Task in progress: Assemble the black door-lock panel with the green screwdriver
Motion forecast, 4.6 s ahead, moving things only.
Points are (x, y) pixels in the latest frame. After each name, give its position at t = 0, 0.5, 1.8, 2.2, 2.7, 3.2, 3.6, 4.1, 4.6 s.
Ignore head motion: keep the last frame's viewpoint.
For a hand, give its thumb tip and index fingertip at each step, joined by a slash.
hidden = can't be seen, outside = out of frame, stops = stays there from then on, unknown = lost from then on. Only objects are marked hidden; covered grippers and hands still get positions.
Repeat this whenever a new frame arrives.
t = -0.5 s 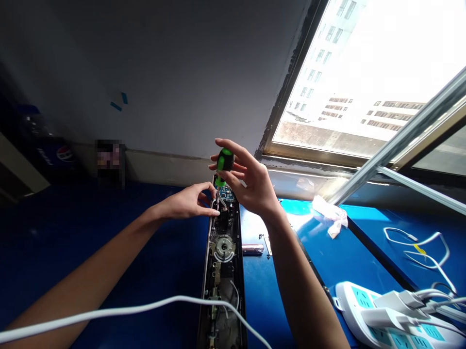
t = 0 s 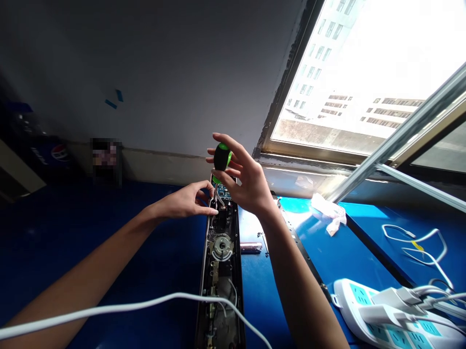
green and black screwdriver: (220, 165) (221, 164) (273, 193) (271, 194) (275, 188) (266, 167) (266, 164) (260, 164) (257, 166)
small black screw: hidden hidden hidden (272, 235) (277, 235) (238, 210) (234, 208) (234, 211) (232, 215)
left hand: (220, 212)/(218, 195) (220, 212)/(215, 197) (256, 233)/(260, 228) (256, 229)/(257, 227) (248, 227)/(253, 215) (238, 219)/(239, 216) (236, 220)/(235, 212) (238, 222)/(235, 216) (237, 225)/(236, 220)
right hand: (217, 171)/(213, 137) (217, 167)/(214, 137) (270, 192)/(270, 180) (267, 193)/(267, 182) (269, 181)/(266, 168) (266, 154)/(270, 131) (266, 151)/(274, 123) (258, 149)/(265, 131) (253, 152)/(259, 130)

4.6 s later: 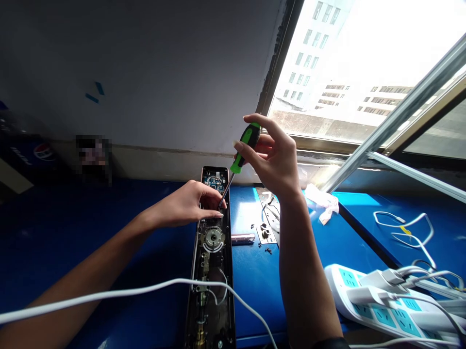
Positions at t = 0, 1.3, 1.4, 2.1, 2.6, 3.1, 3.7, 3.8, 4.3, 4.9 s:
green and black screwdriver: (242, 157) (248, 156) (247, 156) (244, 156) (238, 165) (238, 168) (232, 168) (231, 170) (229, 168) (233, 170)
left hand: (226, 217)/(225, 213) (227, 211)/(229, 204) (227, 212)/(231, 204) (228, 211)/(233, 194) (216, 203)/(219, 199) (215, 203)/(219, 202) (216, 204)/(220, 202) (216, 203)/(219, 201) (216, 214)/(222, 187) (216, 215)/(222, 192)
right hand: (236, 142)/(243, 120) (242, 135)/(252, 117) (240, 139)/(250, 119) (237, 155)/(244, 115) (232, 167)/(235, 139) (233, 172)/(232, 146) (223, 174)/(221, 150) (221, 171)/(217, 147) (237, 153)/(219, 138) (230, 161)/(224, 143)

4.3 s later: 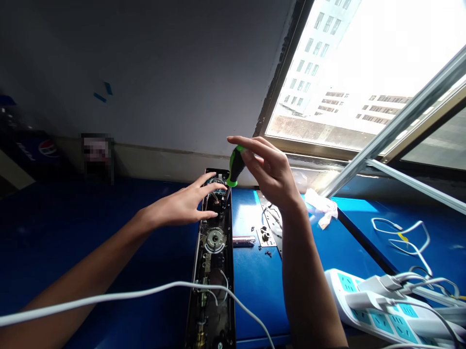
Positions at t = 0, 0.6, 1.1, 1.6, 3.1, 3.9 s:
green and black screwdriver: (234, 170) (239, 172) (235, 171) (235, 172) (237, 171) (261, 189)
left hand: (218, 215)/(225, 189) (218, 215)/(224, 194) (220, 216)/(224, 195) (218, 216)/(224, 193) (219, 216)/(224, 194) (244, 226)/(248, 223)
right hand: (243, 155)/(227, 140) (236, 163)/(231, 146) (243, 157)/(226, 138) (240, 161)/(225, 142) (229, 170)/(225, 148) (256, 193)/(256, 179)

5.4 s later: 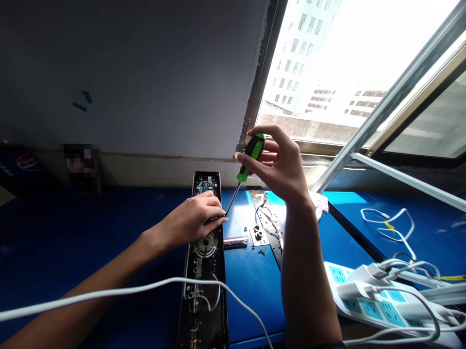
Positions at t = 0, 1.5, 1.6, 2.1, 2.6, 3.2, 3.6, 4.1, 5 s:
green and black screwdriver: (247, 166) (228, 162) (225, 164) (219, 164) stops
left hand: (225, 221)/(225, 222) (214, 214)/(216, 198) (215, 213)/(217, 198) (215, 212)/(215, 198) (216, 208)/(215, 190) stops
right hand: (237, 158)/(247, 138) (220, 163)/(221, 141) (218, 163)/(218, 142) (212, 168)/(207, 141) (219, 153)/(206, 137) (213, 159)/(209, 143) (215, 159)/(209, 143) (224, 154)/(207, 134) (221, 156)/(211, 137)

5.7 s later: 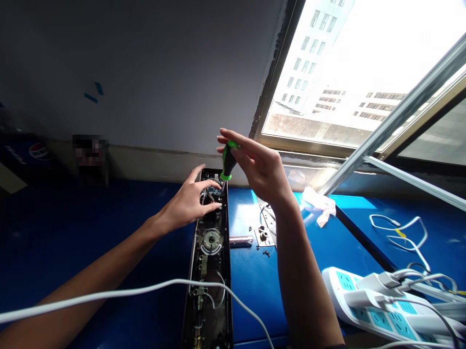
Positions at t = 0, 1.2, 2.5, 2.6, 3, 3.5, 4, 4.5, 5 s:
green and black screwdriver: (228, 164) (232, 164) (260, 188) (258, 188) (255, 187) (257, 188) (261, 181) (248, 164) (251, 160)
small black screw: (250, 229) (250, 229) (250, 229) (250, 229) (251, 227) (252, 229) (251, 222) (220, 209) (220, 204)
left hand: (223, 205)/(220, 189) (223, 205)/(221, 191) (242, 220)/(245, 217) (243, 230)/(245, 226) (242, 232)/(243, 228) (240, 226)/(241, 222) (235, 223)/(240, 216) (219, 215)/(224, 214) (218, 215)/(226, 206)
right hand: (234, 152)/(218, 132) (228, 165)/(221, 143) (255, 186)/(255, 176) (254, 187)/(254, 177) (250, 186)/(251, 176) (252, 185)/(252, 174) (258, 177)/(255, 162) (242, 156)/(248, 133) (245, 151)/(255, 127)

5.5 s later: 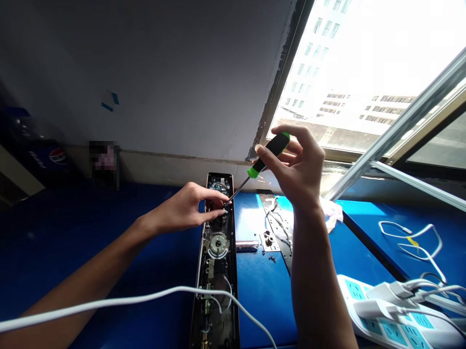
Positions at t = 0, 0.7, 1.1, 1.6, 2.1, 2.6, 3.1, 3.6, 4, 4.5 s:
green and black screwdriver: (261, 163) (249, 160) (222, 171) (216, 174) (213, 173) (214, 174) (217, 175) (213, 173) (210, 173) (218, 176)
left hand: (224, 214)/(233, 204) (222, 208)/(230, 194) (203, 209)/(211, 207) (203, 207)/(209, 212) (204, 212)/(211, 207) (211, 213)/(213, 206) stops
right hand: (262, 149)/(271, 132) (245, 165)/(255, 121) (221, 179)/(212, 149) (215, 182)/(204, 153) (210, 176)/(202, 148) (217, 168)/(203, 147) (222, 172)/(206, 156) (218, 179)/(197, 151) (214, 167)/(196, 147) (209, 172)/(207, 154)

